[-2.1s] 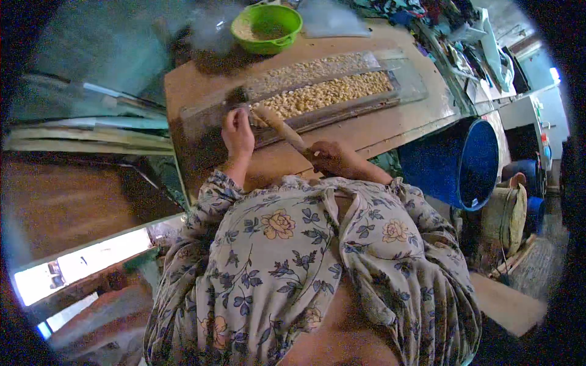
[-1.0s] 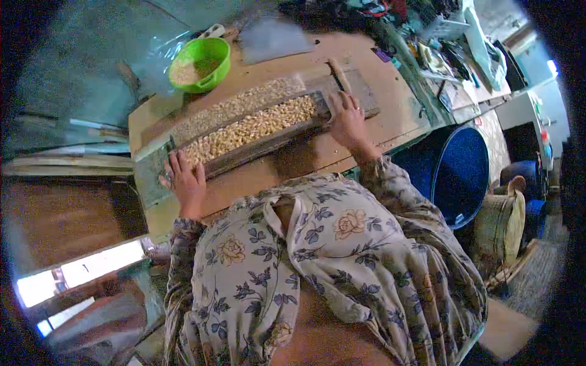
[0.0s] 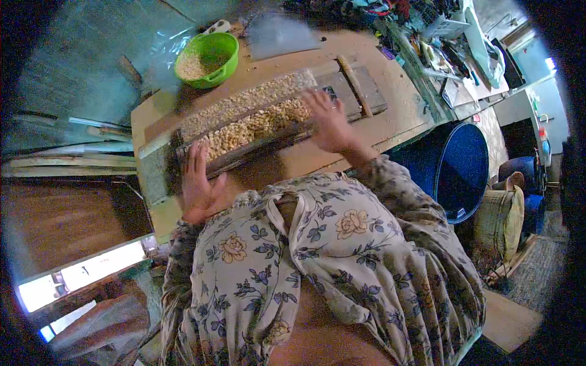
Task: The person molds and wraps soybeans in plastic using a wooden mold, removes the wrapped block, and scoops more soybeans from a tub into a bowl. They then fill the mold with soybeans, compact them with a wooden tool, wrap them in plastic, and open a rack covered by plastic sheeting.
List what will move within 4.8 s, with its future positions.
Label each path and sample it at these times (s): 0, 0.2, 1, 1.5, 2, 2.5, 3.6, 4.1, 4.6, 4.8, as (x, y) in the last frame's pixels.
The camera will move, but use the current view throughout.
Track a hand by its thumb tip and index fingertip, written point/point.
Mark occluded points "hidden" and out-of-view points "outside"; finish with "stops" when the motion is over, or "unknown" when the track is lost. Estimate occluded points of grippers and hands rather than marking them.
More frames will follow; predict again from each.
left hand: (220, 171)/(202, 144) (199, 178)/(194, 158) (185, 158)/(183, 157) (183, 156)/(175, 141) (183, 152)/(176, 133) (183, 154)/(181, 153) (221, 140)/(223, 129) (183, 160)/(186, 154) (212, 143)/(212, 129) (261, 128)/(262, 105)
right hand: (321, 124)/(307, 96) (337, 118)/(333, 99) (323, 102)/(322, 97) (324, 94)/(318, 79) (321, 92)/(311, 77) (322, 90)/(312, 80) (319, 96)/(319, 81) (325, 106)/(321, 102) (329, 104)/(325, 101) (330, 108)/(325, 105)

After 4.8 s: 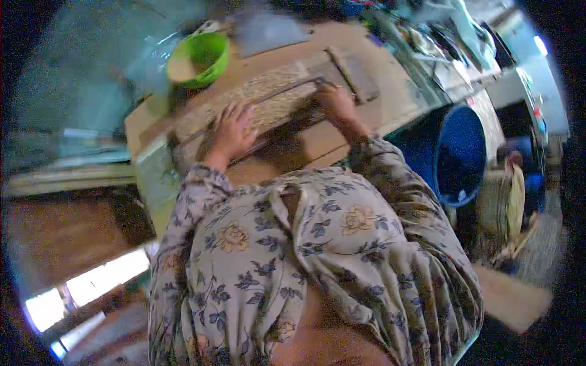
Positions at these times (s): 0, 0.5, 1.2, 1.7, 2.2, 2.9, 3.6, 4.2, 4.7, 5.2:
small thin piercing tool: hidden (421, 92) (425, 102) (267, 117) (256, 118) (216, 136) (181, 158) (173, 163) (313, 77) (341, 89)
left hand: (251, 131)/(249, 107) (248, 135)/(250, 112) (250, 141)/(253, 114) (231, 159)/(225, 130) (217, 169)/(205, 137) (190, 184)/(177, 159) (189, 185)/(176, 165) (186, 188)/(175, 169) (202, 167)/(185, 139) (302, 119)/(304, 89)
right hand: (321, 102)/(316, 100) (416, 94)/(421, 94) (425, 100)/(423, 104) (274, 117)/(272, 111) (264, 118)/(262, 114) (226, 131)/(226, 126) (187, 158)/(187, 151) (179, 164)/(179, 158) (318, 81)/(315, 74) (349, 93)/(347, 93)

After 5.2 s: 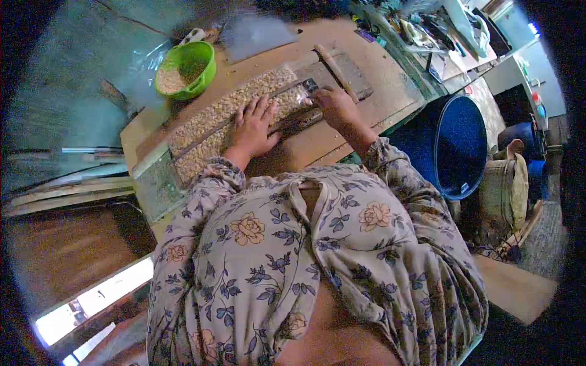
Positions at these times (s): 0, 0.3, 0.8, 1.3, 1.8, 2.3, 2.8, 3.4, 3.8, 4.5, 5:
rectangular wooden mold frame: (244, 129) (244, 129) (244, 129) (244, 129) (244, 129) (244, 129) (236, 142) (251, 130) (277, 151) (278, 143) (274, 144)
plastic-wrapped soybean block: (232, 134) (232, 134) (232, 134) (232, 134) (232, 134) (232, 134) (232, 134) (232, 134) (232, 134) (257, 117) (257, 119)
small thin piercing tool: (310, 97) (310, 100) (289, 111) (303, 94) (416, 94) (422, 86) hidden hidden hidden hidden hidden
left hand: (275, 132)/(273, 102) (276, 133)/(275, 101) (254, 135)/(254, 105) (253, 143)/(246, 113) (305, 139)/(308, 105) (176, 168)/(154, 161) (163, 178)/(163, 177) (166, 183)/(152, 184) (205, 191)/(190, 189) (207, 182)/(194, 180) (208, 182)/(194, 180)
right hand: (318, 100)/(318, 100) (320, 106)/(315, 100) (300, 113)/(295, 108) (310, 98)/(307, 92) (415, 95)/(417, 99) (416, 89)/(420, 89) (311, 89)/(314, 83) (322, 79)/(332, 80) (338, 108)/(345, 100) (339, 99)/(346, 87) (321, 87)/(325, 85)

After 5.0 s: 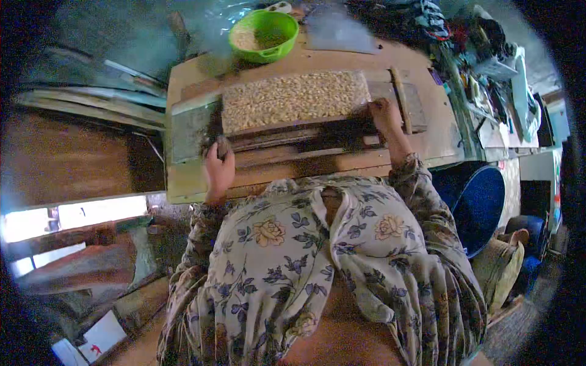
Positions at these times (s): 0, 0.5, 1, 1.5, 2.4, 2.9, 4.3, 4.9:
wooden tamping stick: (401, 99) (401, 99) (401, 99) (401, 99) (401, 99) (419, 68) hidden hidden
rectangular wooden mold frame: (304, 139) (303, 140) (303, 137) (340, 123) (387, 46) (387, 46) hidden hidden
left hand: (229, 149)/(217, 142) (229, 151)/(219, 145) (228, 151)/(218, 143) (246, 140)/(230, 120) (281, 175)/(282, 159) (279, 178)/(278, 162) (309, 280)/(323, 277) (302, 344)/(313, 343)
right hand: (370, 106)/(373, 105) (371, 104)/(374, 100) (372, 103)/(375, 99) (431, 128)/(431, 117) (403, 85)/(409, 75) (407, 78)/(409, 69) (260, 333)/(262, 335) outside

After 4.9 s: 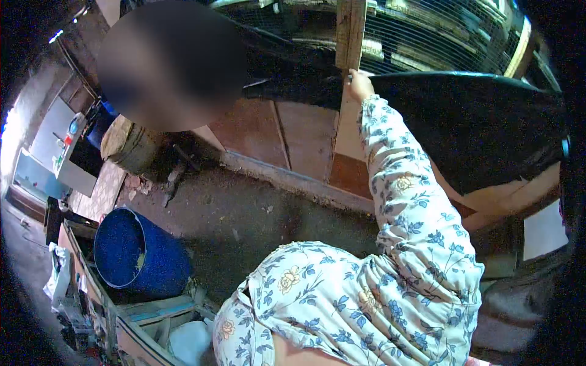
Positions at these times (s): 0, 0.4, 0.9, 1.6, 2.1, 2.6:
wood and mesh door with black plastic sheeting: (275, 82) (257, 77) (253, 72) (224, 98) (163, 152) (133, 163)
left hand: (231, 282)/(223, 275) (229, 278)/(222, 272) (223, 276)/(216, 270) (213, 238)/(204, 225) (127, 210)/(120, 216) (89, 242)/(87, 246)
right hand: (349, 82)/(351, 70) (336, 75)/(335, 75) (331, 73)/(333, 74) (288, 155)/(279, 149) (351, 116)/(340, 101) (340, 105)/(349, 85)

